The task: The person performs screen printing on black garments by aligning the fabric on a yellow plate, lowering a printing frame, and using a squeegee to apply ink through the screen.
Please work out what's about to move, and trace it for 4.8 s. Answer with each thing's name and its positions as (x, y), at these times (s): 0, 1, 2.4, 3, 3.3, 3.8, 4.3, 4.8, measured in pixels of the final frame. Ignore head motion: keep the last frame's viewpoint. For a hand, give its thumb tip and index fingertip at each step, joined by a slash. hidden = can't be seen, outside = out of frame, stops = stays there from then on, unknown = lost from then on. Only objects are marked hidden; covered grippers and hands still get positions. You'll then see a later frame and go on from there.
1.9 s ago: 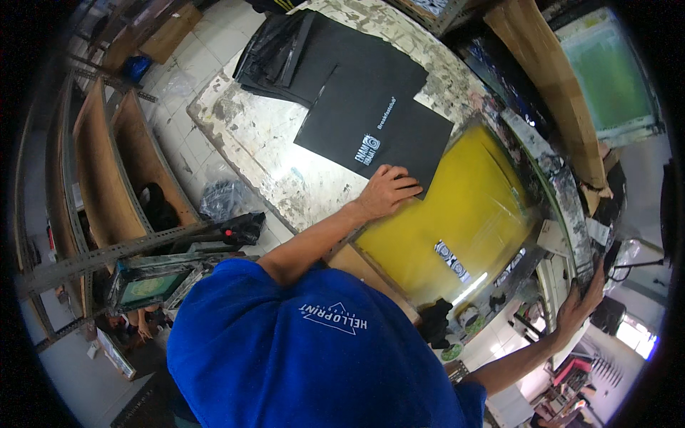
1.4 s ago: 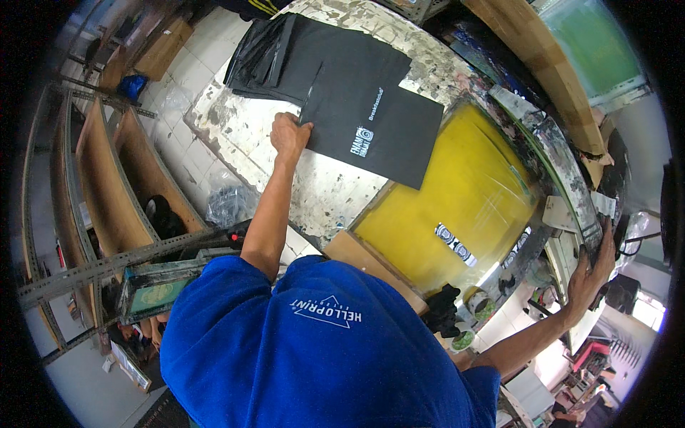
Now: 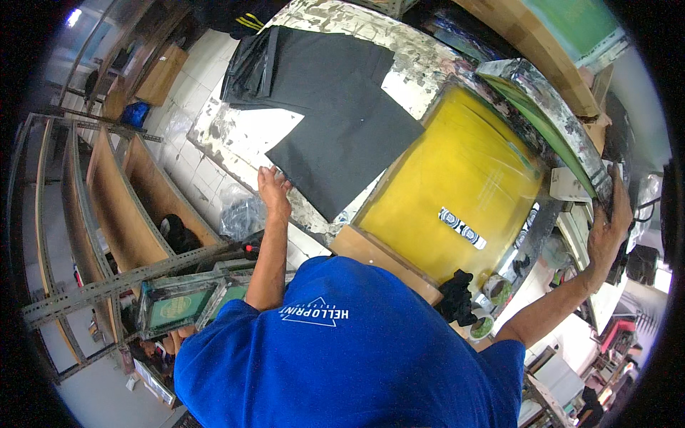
black fabric bag with white logo: (342, 150) (300, 1) (372, 116) (372, 116) (372, 115) (372, 115) (390, 122) (400, 124)
left hand: (278, 165)/(262, 165) outside (331, 65)/(324, 52) (390, 122)/(393, 103) (384, 113)/(372, 91) (400, 123)/(387, 92) (421, 160)/(416, 118) (428, 191)/(430, 181)

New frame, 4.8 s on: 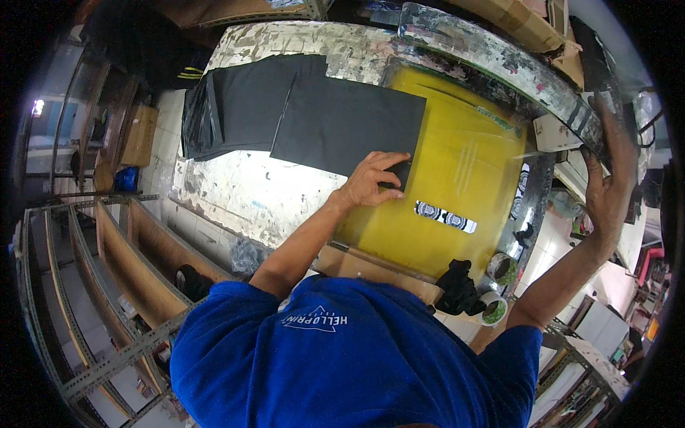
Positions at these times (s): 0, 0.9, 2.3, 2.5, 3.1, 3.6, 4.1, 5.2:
black fabric bag with white logo: (349, 128) (353, 128) (369, 131) (406, 136) (454, 162) stops
screen printing frame with green mesh: (503, 66) (501, 64) (487, 60) (481, 55) (493, 62) (484, 67) stops
left hand: (398, 189)/(397, 177) (400, 182)/(403, 165) (419, 177)/(426, 145) (451, 187)/(463, 158) (494, 217)/(510, 193) (470, 193)/(480, 163) (433, 188)/(440, 152) (438, 187)/(444, 157)
right hand: (594, 147)/(600, 105) (594, 148)/(599, 105) (596, 145)/(602, 107) (588, 151)/(597, 88) (591, 140)/(599, 84) (591, 138)/(597, 88) (590, 131)/(599, 84) (589, 141)/(597, 88)

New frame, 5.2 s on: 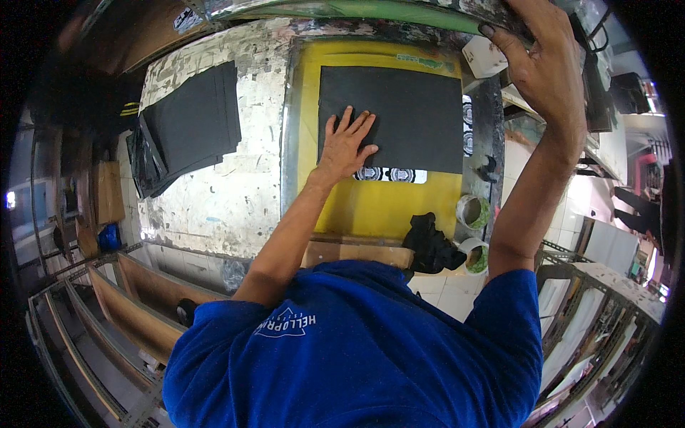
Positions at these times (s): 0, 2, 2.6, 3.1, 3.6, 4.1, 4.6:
black fabric bag with white logo: (391, 119) hidden hidden hidden hidden hidden (372, 165)
screen printing frame with green mesh: (369, 9) (367, 106) (370, 106) (370, 106) (370, 106) (364, 105) (369, 80)
ink-stained squeegee: hidden (378, 16) (399, 131) (386, 156) (389, 93) (379, 21) hidden
left hand: (376, 148)/(373, 115) (336, 198)/(300, 165) (338, 195)/(300, 162) (338, 192)/(302, 161) (334, 198)/(306, 170) (335, 200)/(303, 170) (318, 150)/(264, 115)
right hand: (500, 30)/outside (396, 25)/(387, 7) (409, 134)/(396, 120) (404, 170)/(384, 131) (404, 107)/(393, 73) (396, 32)/(384, 0) (449, 159)/(427, 101)

